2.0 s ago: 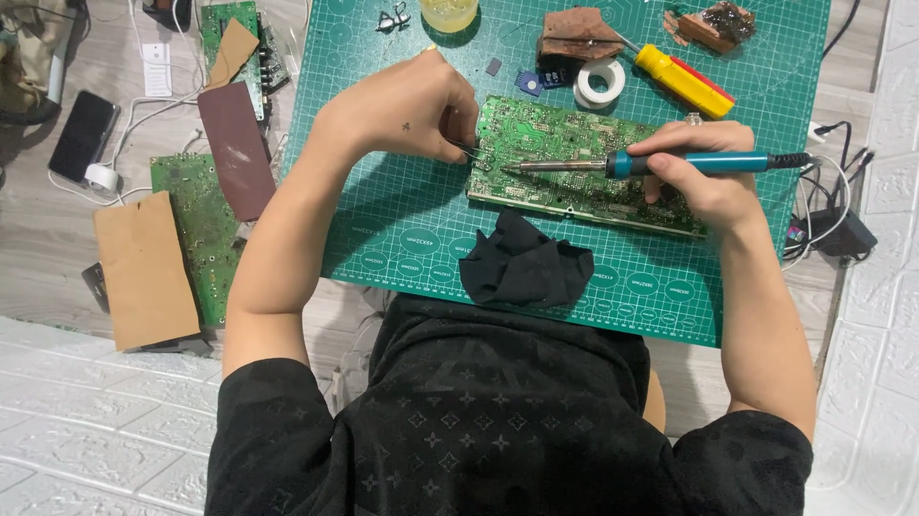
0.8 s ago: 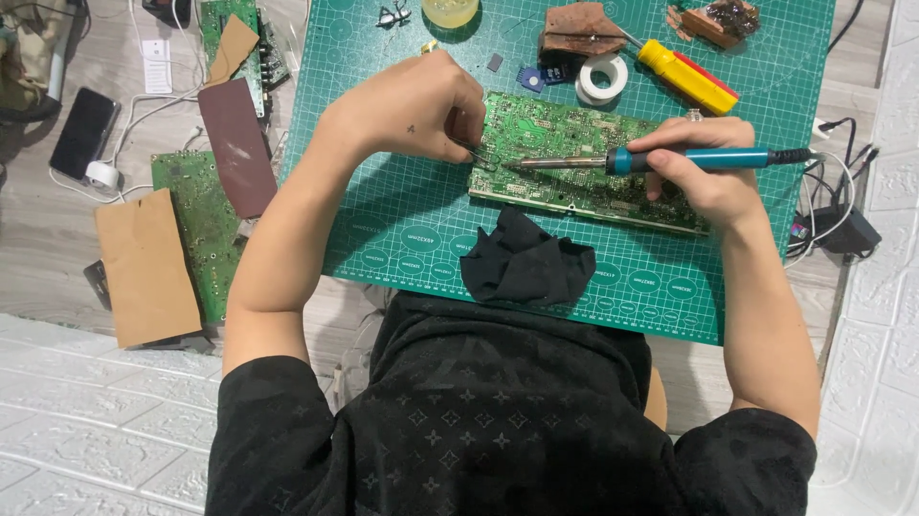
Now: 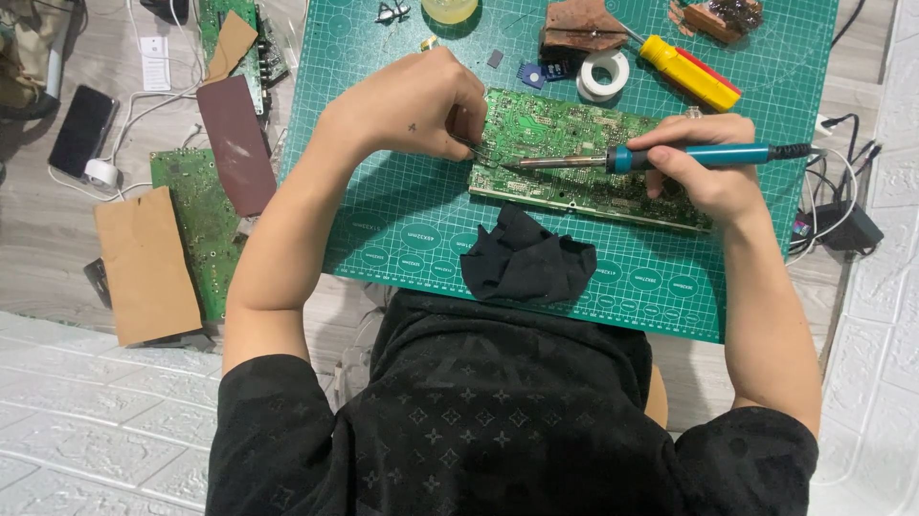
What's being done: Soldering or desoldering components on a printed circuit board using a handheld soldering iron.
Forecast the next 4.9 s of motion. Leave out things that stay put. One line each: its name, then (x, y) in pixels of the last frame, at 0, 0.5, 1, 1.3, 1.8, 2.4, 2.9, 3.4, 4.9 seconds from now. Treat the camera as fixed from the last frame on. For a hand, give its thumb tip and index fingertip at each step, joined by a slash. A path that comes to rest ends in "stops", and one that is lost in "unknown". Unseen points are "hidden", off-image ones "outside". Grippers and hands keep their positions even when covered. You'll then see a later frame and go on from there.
teal-handled soldering iron: (638, 159) (638, 158) (641, 157) (638, 158) (640, 157) (651, 156) stops
right hand: (644, 151)/(632, 144) (643, 148)/(633, 147) (648, 148)/(637, 144) (645, 149)/(633, 144) (647, 149)/(635, 143) (659, 147)/(644, 141) (670, 143)/(653, 138) stops

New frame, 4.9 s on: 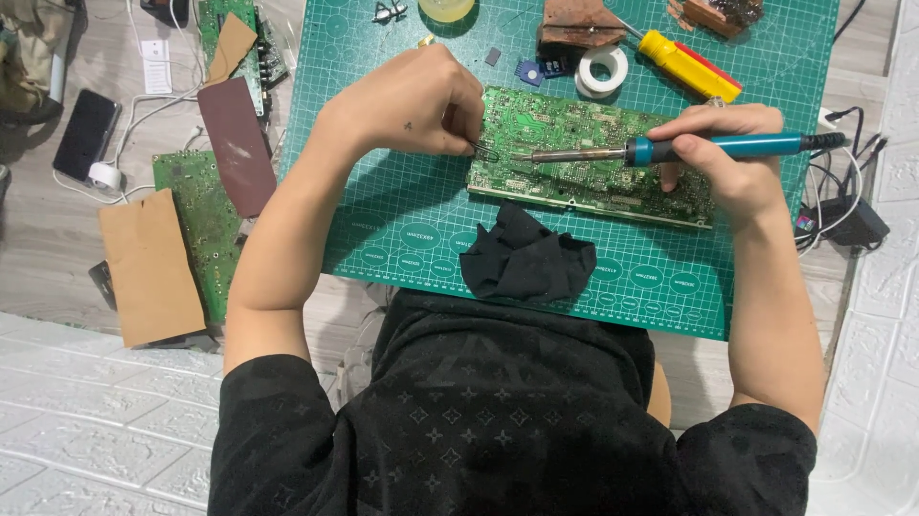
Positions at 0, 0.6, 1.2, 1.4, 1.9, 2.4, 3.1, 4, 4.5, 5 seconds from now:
teal-handled soldering iron: (658, 151) (701, 136) (771, 80) (768, 82) (761, 85) stops
black curved tweezers: (475, 145) (474, 129) (508, 67) (511, 56) (514, 54) (485, 45) (481, 51) (505, 64) stops
left hand: (468, 141)/(464, 146) (480, 132)/(474, 137) (521, 62)/(513, 72) (523, 52)/(520, 57) (528, 47)/(523, 49) (507, 48)/(496, 38) (510, 46)/(518, 41) (511, 63)/(522, 57) (510, 61)/(523, 59) (517, 56)/(526, 56)
right hand: (667, 141)/(653, 137) (720, 126)/(695, 117) (812, 72)/(775, 65) (807, 69)/(768, 65) (799, 71)/(763, 68) (785, 74)/(752, 72) stops

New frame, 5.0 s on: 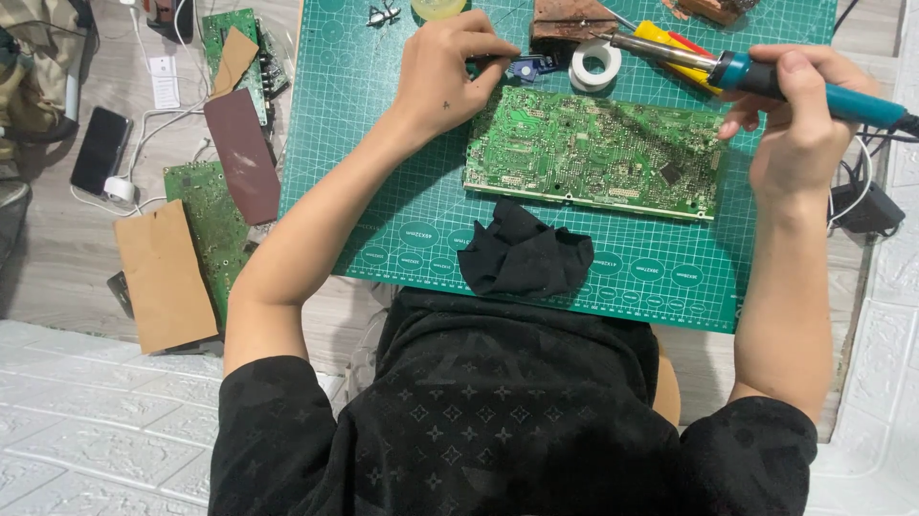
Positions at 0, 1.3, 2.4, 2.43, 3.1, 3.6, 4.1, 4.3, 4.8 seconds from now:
teal-handled soldering iron: (750, 76) (746, 76) (747, 77) (748, 77) (750, 77) (750, 76) (749, 75) (729, 71) (720, 72)
black curved tweezers: (498, 59) (522, 28) (526, 31) (526, 31) (532, 28) (548, 29) stops
left hand: (509, 54)/(517, 53) (514, 32)/(529, 20) (514, 38)/(532, 32) (515, 39)/(531, 33) (518, 34)/(529, 27) (532, 36)/(541, 25) (526, 39)/(542, 30) (531, 39)/(542, 32) (534, 40)/(544, 28)
right hand: (784, 60)/(752, 62) (782, 58)/(747, 60) (782, 60)/(750, 61) (782, 60)/(750, 61) (785, 59)/(751, 61) (786, 57)/(755, 62) (783, 57)/(751, 60) (755, 54)/(731, 55) (741, 57)/(723, 56)

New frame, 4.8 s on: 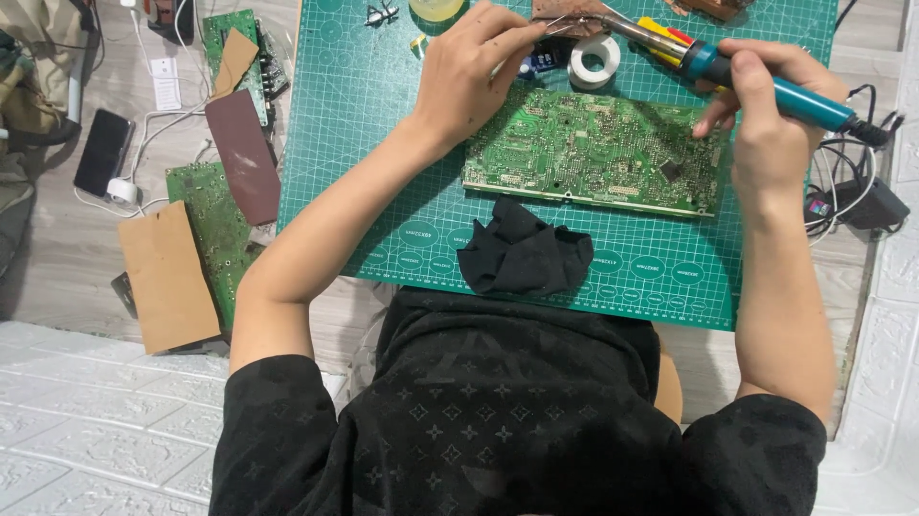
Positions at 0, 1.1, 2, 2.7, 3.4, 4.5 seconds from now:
teal-handled soldering iron: (718, 69) (715, 73) (739, 61) (760, 61) (755, 66) (644, 120)
black curved tweezers: (546, 26) (541, 26) (494, 26) (493, 28) (497, 28) (450, 31)
left hand: (531, 39)/(540, 27) (524, 36)/(536, 21) (493, 31)/(503, 12) (492, 32)/(505, 7) (490, 34)/(506, 12) (423, 18)/(450, 30)
right hand: (739, 54)/(721, 53) (736, 55)/(717, 58) (778, 29)/(743, 43) (776, 57)/(763, 39) (767, 77)/(759, 43) (670, 104)/(647, 109)

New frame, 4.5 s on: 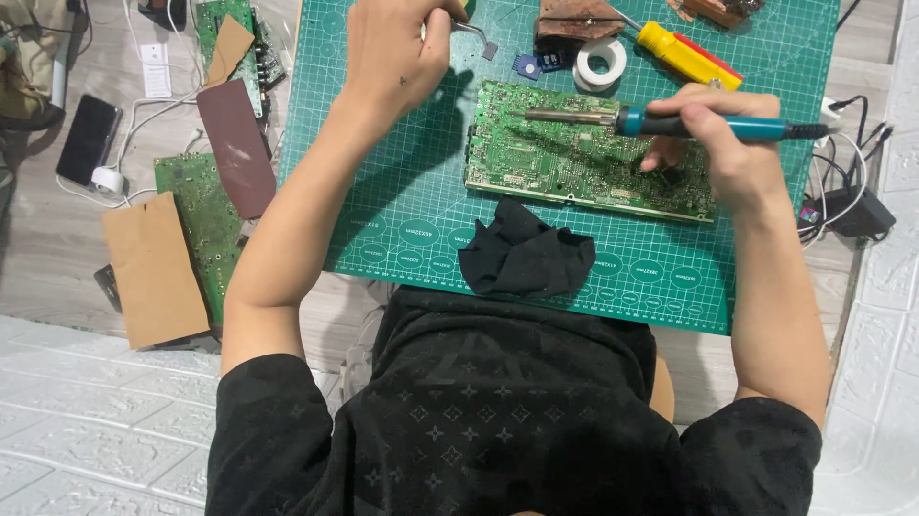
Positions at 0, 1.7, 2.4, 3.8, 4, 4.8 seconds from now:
teal-handled soldering iron: (652, 123) (711, 120) (658, 132) (726, 127) (765, 118) (739, 124)
black curved tweezers: (459, 26) (467, 20) hidden (491, 50) stops
right hand: (679, 109)/(655, 112) (766, 65)/(717, 102) (689, 99)/(657, 121) (786, 63)/(744, 107) (827, 50)/(782, 94) (791, 54)/(750, 104)

